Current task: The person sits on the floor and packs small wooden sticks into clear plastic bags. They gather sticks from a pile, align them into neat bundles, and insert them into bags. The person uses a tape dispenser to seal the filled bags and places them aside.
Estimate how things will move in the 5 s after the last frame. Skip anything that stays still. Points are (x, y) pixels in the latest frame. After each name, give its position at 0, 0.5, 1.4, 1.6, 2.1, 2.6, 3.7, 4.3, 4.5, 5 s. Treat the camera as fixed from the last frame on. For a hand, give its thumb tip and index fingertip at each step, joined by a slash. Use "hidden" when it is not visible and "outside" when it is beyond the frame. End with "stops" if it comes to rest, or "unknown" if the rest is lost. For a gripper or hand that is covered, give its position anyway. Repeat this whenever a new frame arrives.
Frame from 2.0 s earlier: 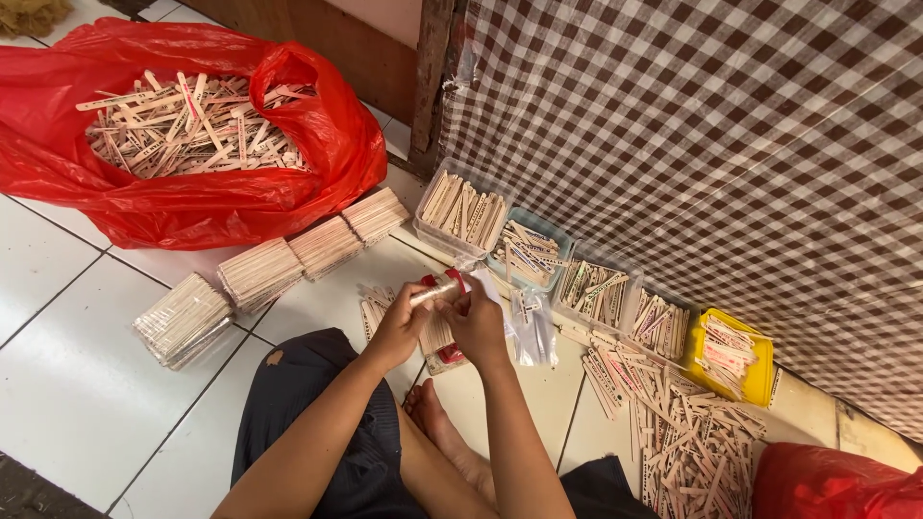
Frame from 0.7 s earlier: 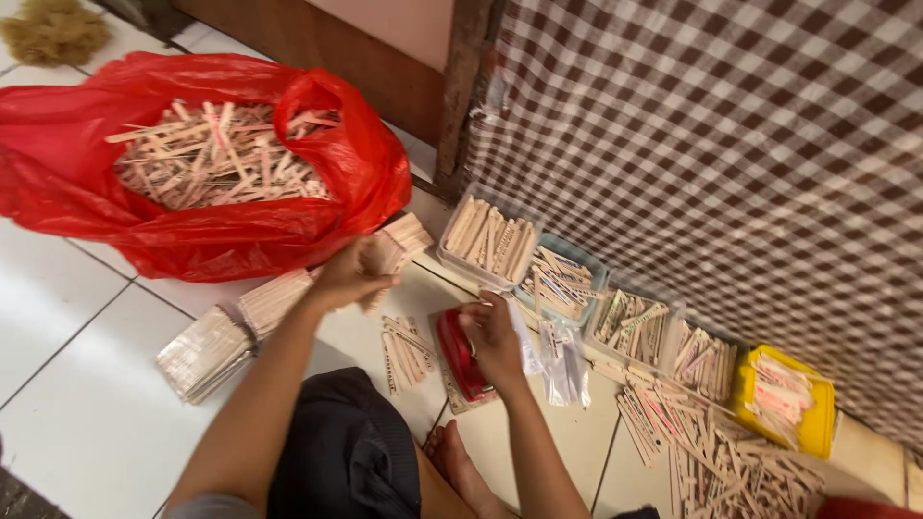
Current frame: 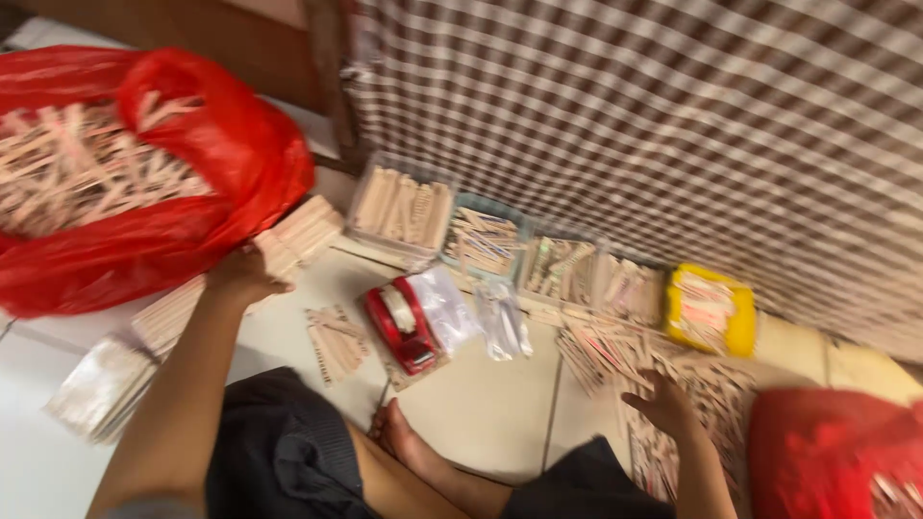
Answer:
large bunch of wooden sticks: hidden (599, 339) (575, 341) (558, 355) (525, 348) (527, 353) (592, 366) (586, 356) (591, 370) (552, 371)
left hand: (296, 287)/(250, 243) (525, 366)/(527, 338) (592, 364)/(555, 332) (573, 342)/(582, 343) (546, 330)/(540, 354) (550, 340)/(542, 355) (621, 360)/(607, 362) (611, 349)/(601, 347) (624, 387)/(613, 366) (584, 357)/(575, 362)
right hand: (622, 397)/(637, 370) (560, 374)/(588, 326) (572, 362)/(577, 348) (554, 398)/(557, 346) (599, 396)/(621, 387) (589, 378)/(628, 359) (604, 390)/(612, 381) (649, 371)/(654, 348) (621, 358)/(620, 349) (588, 359)/(584, 355)

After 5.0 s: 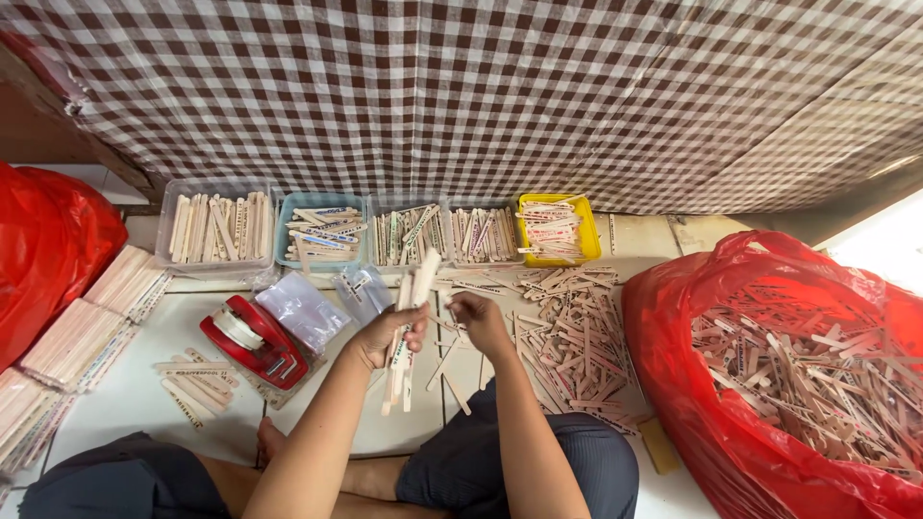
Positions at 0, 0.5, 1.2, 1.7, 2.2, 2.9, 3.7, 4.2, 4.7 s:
large bunch of wooden sticks: (405, 329) (331, 340) (341, 353) (343, 355) (389, 352) (461, 309) (375, 284) (347, 281) (390, 277)
left hand: (429, 305)/(427, 313) (354, 323)/(345, 322) (363, 335)/(355, 331) (367, 341)/(358, 337) (412, 334)/(403, 339) (486, 321)/(454, 287) (402, 280)/(386, 275) (377, 284)/(360, 271) (421, 274)/(399, 267)
right hand: (449, 307)/(445, 305) (386, 373)/(407, 361) (451, 386)/(502, 334) (460, 360)/(485, 322) (474, 347)/(476, 340) (492, 299)/(473, 283) (434, 344)/(441, 327) (492, 375)/(476, 339) (517, 350)/(518, 288)

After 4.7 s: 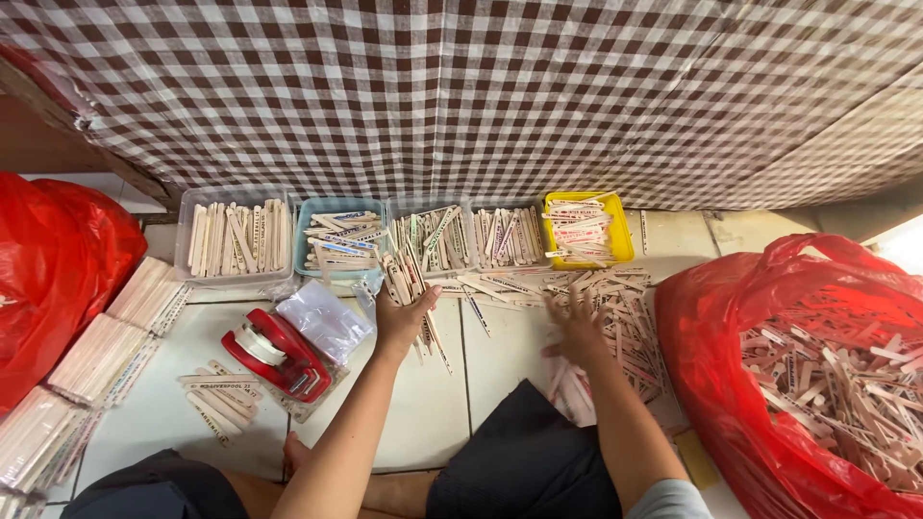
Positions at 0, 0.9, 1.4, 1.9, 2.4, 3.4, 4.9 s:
large bunch of wooden sticks: (410, 290) (434, 305) (430, 307) (434, 334) (422, 360) (421, 340) (473, 317)
left hand: (442, 286)/(419, 279) (464, 301)/(451, 300) (461, 307)/(444, 302) (452, 332)/(436, 327) (441, 331)/(430, 325) (441, 330)/(426, 325) (395, 361)/(397, 357)
right hand: (542, 357)/(542, 293) (443, 363)/(447, 302) (472, 318)/(449, 309) (452, 353)/(476, 271) (397, 352)/(400, 337) (459, 335)/(446, 285) (477, 332)/(480, 314)

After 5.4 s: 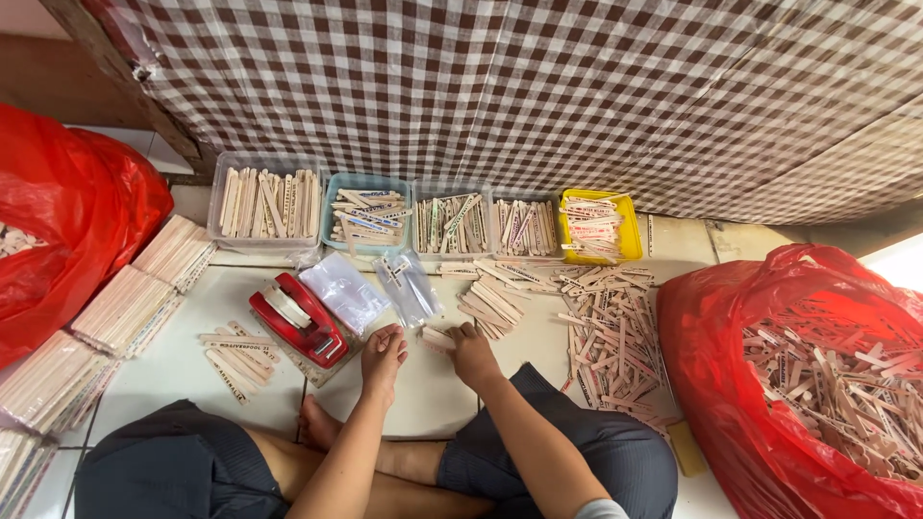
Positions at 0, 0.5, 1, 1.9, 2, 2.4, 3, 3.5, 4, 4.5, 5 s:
small stack of wooden sticks: (440, 340) (431, 335) (432, 341) (436, 349) (437, 349) (436, 348) (440, 347) (436, 348) (428, 357) (409, 355) (410, 354)
left hand: (403, 328)/(396, 327) (434, 339)/(434, 335) (424, 338)/(428, 334) (433, 343)/(435, 335) (439, 350)/(440, 337) (440, 350)/(432, 332) (436, 349)/(433, 330) (442, 351)/(433, 331) (434, 341)/(436, 330) (410, 337)/(418, 332) (413, 343)/(421, 332)
right hand: (450, 351)/(451, 332) (434, 352)/(433, 343) (448, 344)/(443, 340) (436, 336)/(435, 333) (438, 334)/(439, 330) (437, 334)/(440, 327) (435, 328)/(436, 331) (441, 318)/(436, 323) (424, 334)/(427, 316) (442, 354)/(436, 348) (461, 347)/(465, 331)

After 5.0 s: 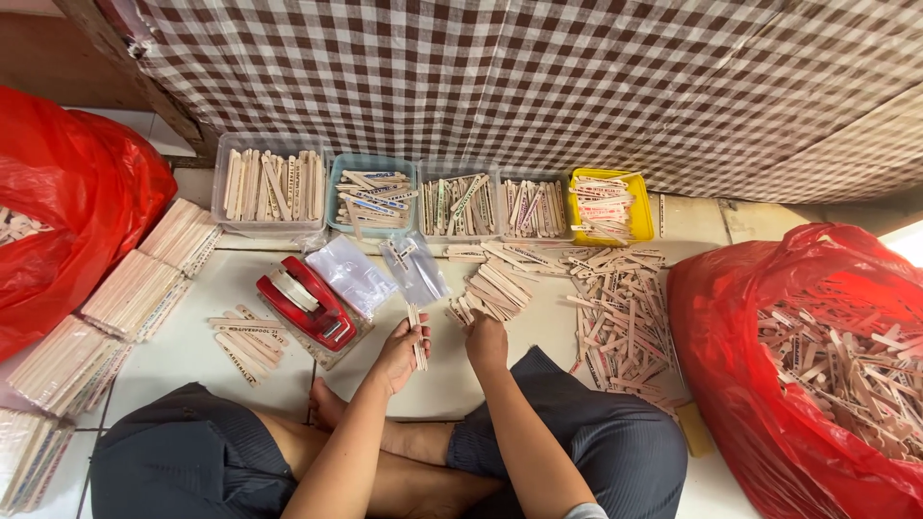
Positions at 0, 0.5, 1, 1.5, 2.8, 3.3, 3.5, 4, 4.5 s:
right hand: (467, 330)/(471, 314) (468, 329)/(471, 321) (465, 331)/(462, 328) (452, 331)/(448, 323) (416, 388)/(433, 293) (479, 319)/(480, 308) (478, 321)/(479, 308) (457, 327)/(455, 313) (431, 330)/(430, 322)

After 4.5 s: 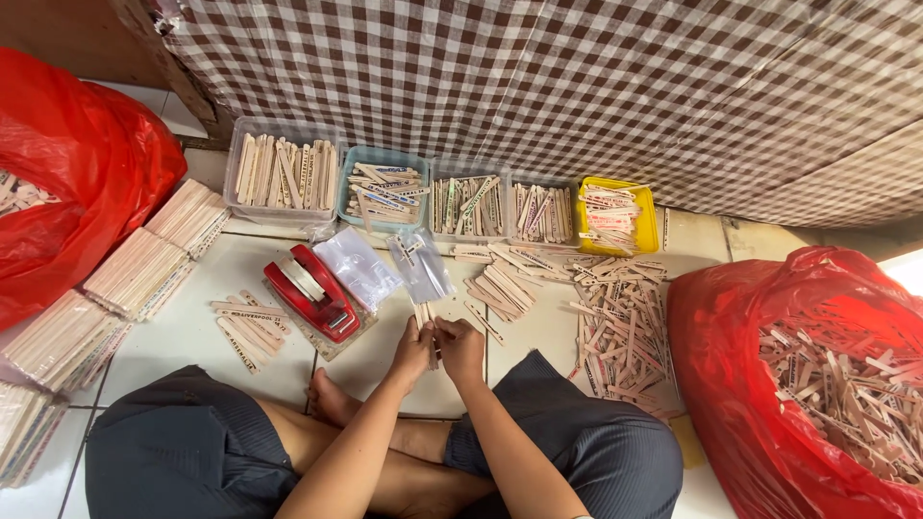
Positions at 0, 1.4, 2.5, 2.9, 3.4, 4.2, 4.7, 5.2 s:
left hand: (431, 321)/(434, 317) (425, 319)/(425, 316) (423, 318)/(424, 315) (417, 316)/(418, 313) stops
right hand: (437, 328)/(437, 319) (500, 302)/(497, 294) (487, 311)/(487, 296) (475, 341)/(469, 329) (476, 322)/(475, 313) (492, 315)/(496, 299) (492, 309)/(495, 296) (471, 331)/(467, 317)

